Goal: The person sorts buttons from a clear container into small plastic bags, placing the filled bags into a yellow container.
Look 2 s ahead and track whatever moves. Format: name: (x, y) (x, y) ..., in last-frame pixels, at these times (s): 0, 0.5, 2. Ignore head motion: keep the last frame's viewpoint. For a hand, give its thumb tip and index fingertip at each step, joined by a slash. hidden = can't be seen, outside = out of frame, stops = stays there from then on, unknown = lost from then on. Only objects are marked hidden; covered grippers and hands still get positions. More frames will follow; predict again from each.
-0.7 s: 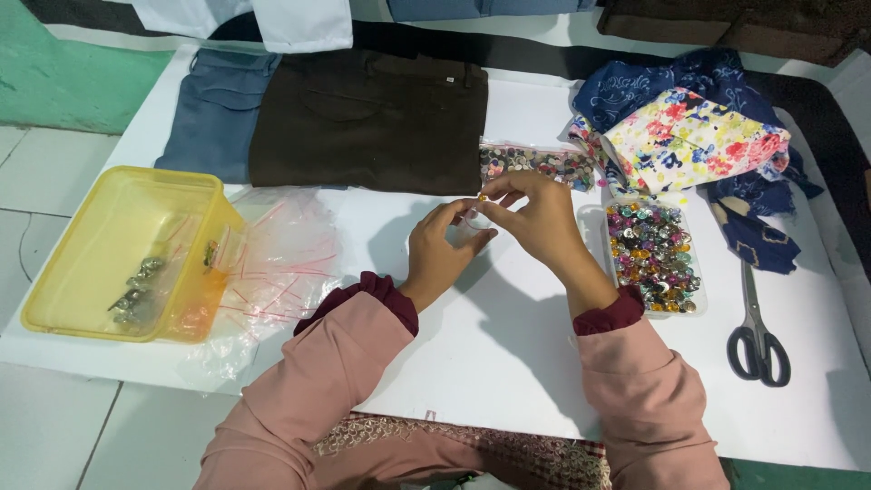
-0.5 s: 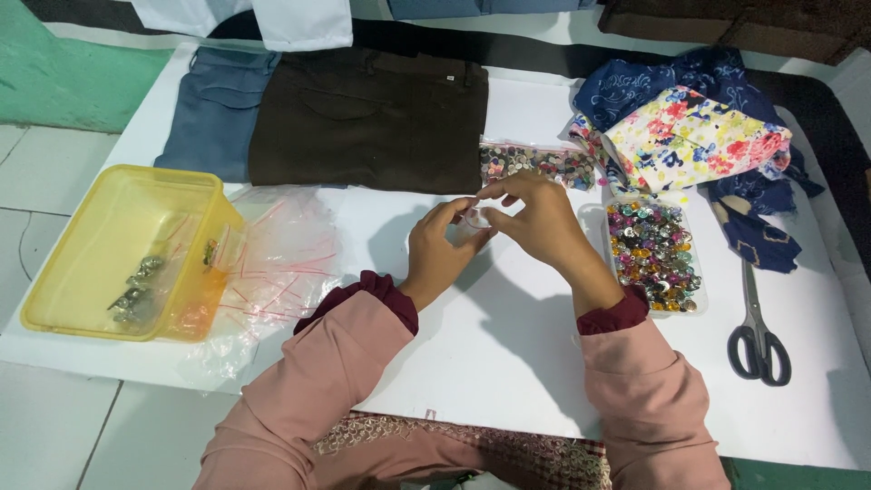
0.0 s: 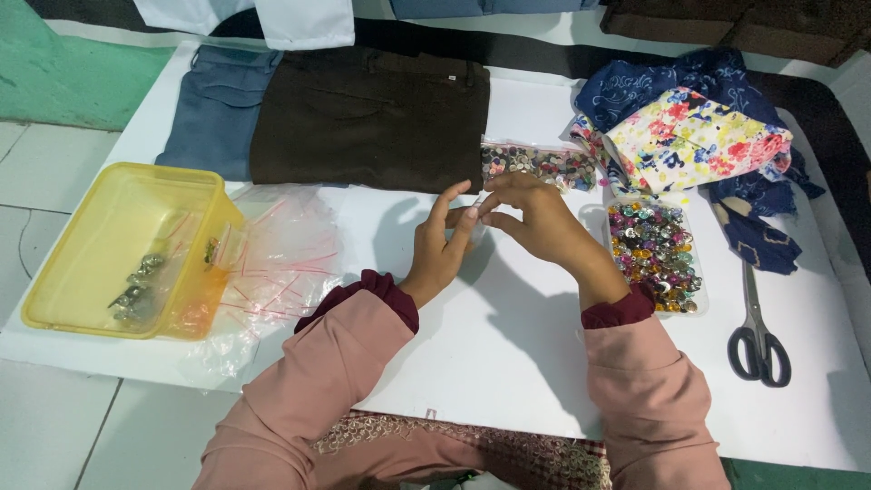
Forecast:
small clear plastic bag of orange buttons: (474, 234) (472, 249) (198, 267)
left hand: (472, 212)/(471, 184) (465, 209)/(473, 214) (118, 267)/(125, 255)
right hand: (488, 215)/(479, 210) (480, 211)/(479, 188) (179, 250)/(156, 229)

